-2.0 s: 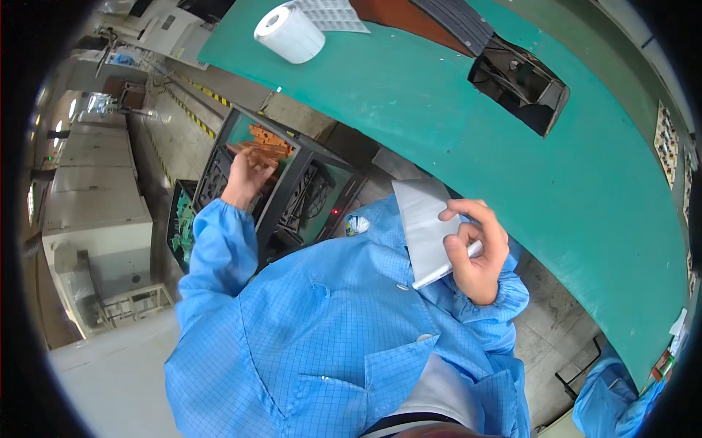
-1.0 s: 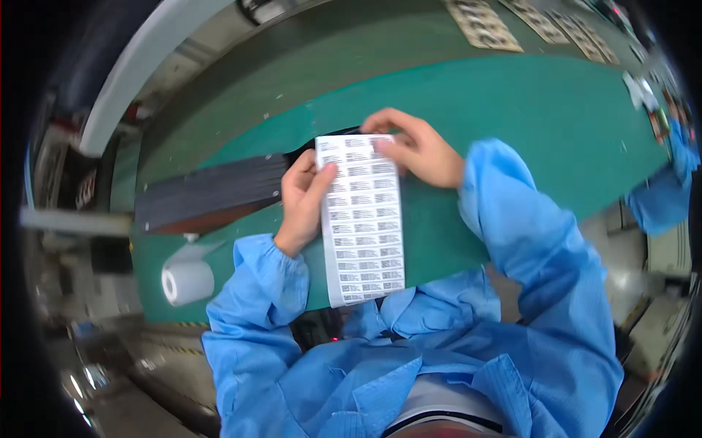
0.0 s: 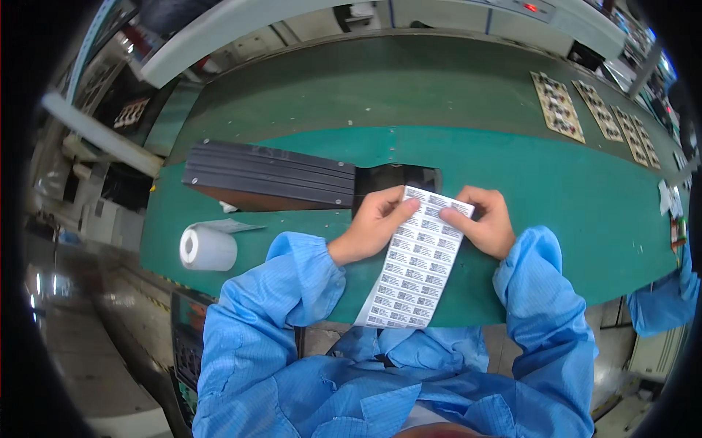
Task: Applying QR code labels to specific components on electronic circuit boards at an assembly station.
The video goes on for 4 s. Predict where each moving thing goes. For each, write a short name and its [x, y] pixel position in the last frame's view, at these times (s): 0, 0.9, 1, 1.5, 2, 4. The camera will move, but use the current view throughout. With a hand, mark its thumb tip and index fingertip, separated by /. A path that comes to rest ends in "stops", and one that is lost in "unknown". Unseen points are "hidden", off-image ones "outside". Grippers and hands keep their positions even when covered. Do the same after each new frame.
left hand: [417, 203]/[426, 206] [416, 197]/[416, 205] stops

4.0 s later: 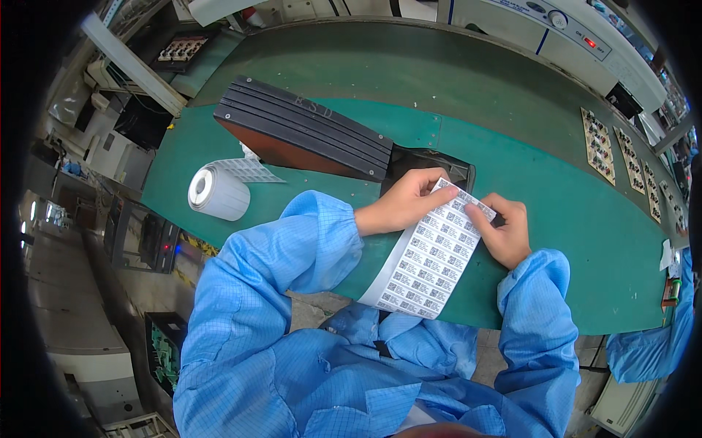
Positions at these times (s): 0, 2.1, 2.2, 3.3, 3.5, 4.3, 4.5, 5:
white QR code label sheet: [430, 253] [427, 248] [426, 248] [384, 286] [366, 285] stops
black tray of circuit boards: [182, 49] [182, 49] [182, 49] [182, 49] [182, 49] [216, 49] [228, 54] [267, 33]
left hand: [455, 192]/[450, 203] [452, 189]/[445, 199] [452, 189]/[445, 199] [222, 104]/[219, 105] [196, 108]/[194, 100] [301, 123]/[304, 120] [309, 101]/[313, 99] [217, 64]/[220, 61]
right hand: [467, 209]/[475, 215] [463, 206]/[469, 212] [463, 205]/[469, 212] [399, 277]/[413, 274] [388, 287]/[409, 284] [378, 283]/[400, 279] [378, 279]/[399, 272] [369, 282]/[383, 268]

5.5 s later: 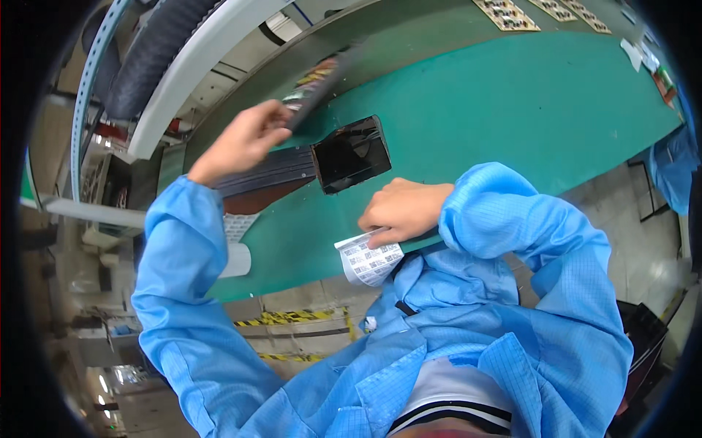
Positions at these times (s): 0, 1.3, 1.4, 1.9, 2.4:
white QR code label sheet: [370, 258] [344, 191] [345, 192] [350, 197] [337, 192]
black tray of circuit boards: [316, 84] [382, 145] stops
small QR code sticker: hidden [345, 136] [340, 130] [297, 113] [285, 116]
small QR code sticker: hidden [332, 143] [333, 142] [310, 129] [301, 118]
small QR code sticker: hidden [313, 149] [315, 148] [324, 150] [315, 134]
left hand: [282, 137]/[281, 125] [318, 153]/[320, 162] [320, 153]/[322, 162] [328, 156]/[331, 167] [317, 150]/[322, 166]
right hand: [375, 249]/[382, 232] [341, 130]/[347, 129] [339, 128]/[346, 127] [326, 140]/[308, 118] [325, 143]/[300, 106]

